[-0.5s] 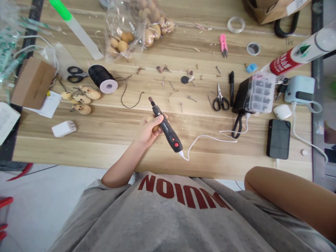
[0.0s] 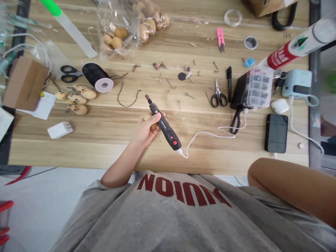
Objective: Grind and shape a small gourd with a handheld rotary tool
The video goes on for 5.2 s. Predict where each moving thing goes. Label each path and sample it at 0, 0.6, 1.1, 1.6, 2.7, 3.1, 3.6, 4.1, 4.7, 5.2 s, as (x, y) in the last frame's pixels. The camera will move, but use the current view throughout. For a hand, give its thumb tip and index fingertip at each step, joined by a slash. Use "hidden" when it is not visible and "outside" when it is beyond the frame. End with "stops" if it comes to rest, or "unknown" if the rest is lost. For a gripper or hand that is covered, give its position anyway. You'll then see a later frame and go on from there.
black corded rotary tool: (165, 127) (165, 126) (183, 124) (185, 125) (186, 124) (184, 126) (183, 126) (187, 128) (189, 131) (190, 134)
small tan gourd: (154, 127) (155, 117) (156, 110) (160, 113) (162, 113) (164, 115) (163, 117) (162, 114) (163, 119) (165, 117)
left hand: (163, 113)/(164, 116) (166, 117)/(166, 119) (149, 91)/(156, 105) (166, 99)/(166, 108) (167, 101)/(165, 109) (169, 102)/(168, 109) (169, 106)/(167, 110) (162, 95)/(168, 109) (157, 97)/(170, 116) (164, 104)/(171, 115)

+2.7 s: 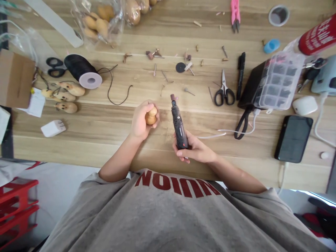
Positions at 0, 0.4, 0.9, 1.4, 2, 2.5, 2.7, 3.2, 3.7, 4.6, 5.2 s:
black corded rotary tool: (179, 128) (177, 130) (176, 131) (180, 133) (183, 137) (183, 140) (180, 137) stops
small tan gourd: (151, 116) (155, 118) (153, 120) (151, 117) (152, 122) (155, 120) (158, 118) stops
left hand: (156, 102)/(155, 111) (159, 103)/(159, 110) (160, 107)/(158, 112) (150, 94)/(159, 111) (144, 97)/(160, 119) (154, 105)/(162, 118) (158, 105)/(165, 114) (160, 104)/(163, 116) (161, 108)/(163, 117) stops
right hand: (175, 154)/(173, 139) (174, 155)/(172, 139) (174, 155)/(172, 140) (177, 154)/(176, 147) (180, 147)/(179, 143) (180, 147)/(185, 145) (179, 145)/(180, 141) (179, 141)/(173, 136) (178, 142)/(173, 139) (178, 141)/(173, 139) (178, 143)/(174, 143)

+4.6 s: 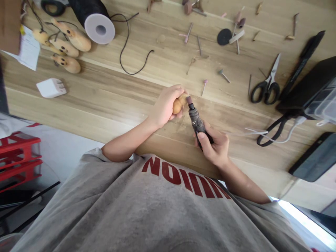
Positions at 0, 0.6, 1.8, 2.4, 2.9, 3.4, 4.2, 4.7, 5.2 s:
left hand: (185, 86)/(187, 101) (185, 90)/(186, 103) (184, 89)/(185, 102) (184, 87)/(187, 101) (183, 89)/(185, 101) (185, 88)/(187, 104) (185, 89)/(185, 104) (175, 72)/(185, 103) (179, 78)/(181, 111)

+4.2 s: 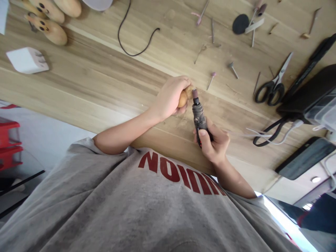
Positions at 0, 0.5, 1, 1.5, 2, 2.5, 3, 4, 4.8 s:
small tan gourd: (185, 96) (186, 94) (187, 95) (187, 94) (186, 94) (186, 94) (187, 96) (192, 92) (192, 92)
left hand: (193, 79)/(191, 96) (187, 56)/(191, 95) (191, 63)/(186, 104) (184, 59)/(191, 98) (183, 57)/(190, 98) (176, 54)/(189, 97) (181, 56)/(189, 99) (196, 75)/(190, 100) (193, 76)/(190, 99)

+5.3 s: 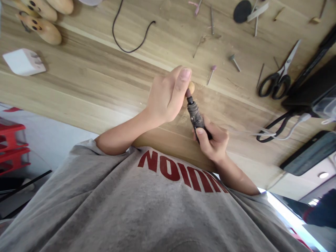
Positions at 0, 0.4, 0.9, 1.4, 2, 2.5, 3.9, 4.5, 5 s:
small tan gourd: (191, 87) (190, 88) (190, 87) (190, 87) (190, 87) (188, 88) (178, 89) (178, 92) (177, 94)
left hand: (191, 72)/(189, 94) (189, 71)/(190, 96) (191, 69)/(189, 96) (192, 69)/(188, 96) (189, 72)/(188, 95) (187, 69)/(190, 96) (191, 48)/(174, 96) (187, 71)/(176, 87) (186, 73)/(177, 90)
right hand: (199, 128)/(192, 126) (199, 128)/(191, 126) (199, 128)/(191, 125) (199, 128)/(191, 125) (199, 128)/(191, 127) (201, 127)/(192, 125) (200, 129)/(195, 119) (196, 129)/(191, 122) (195, 130)/(189, 126)

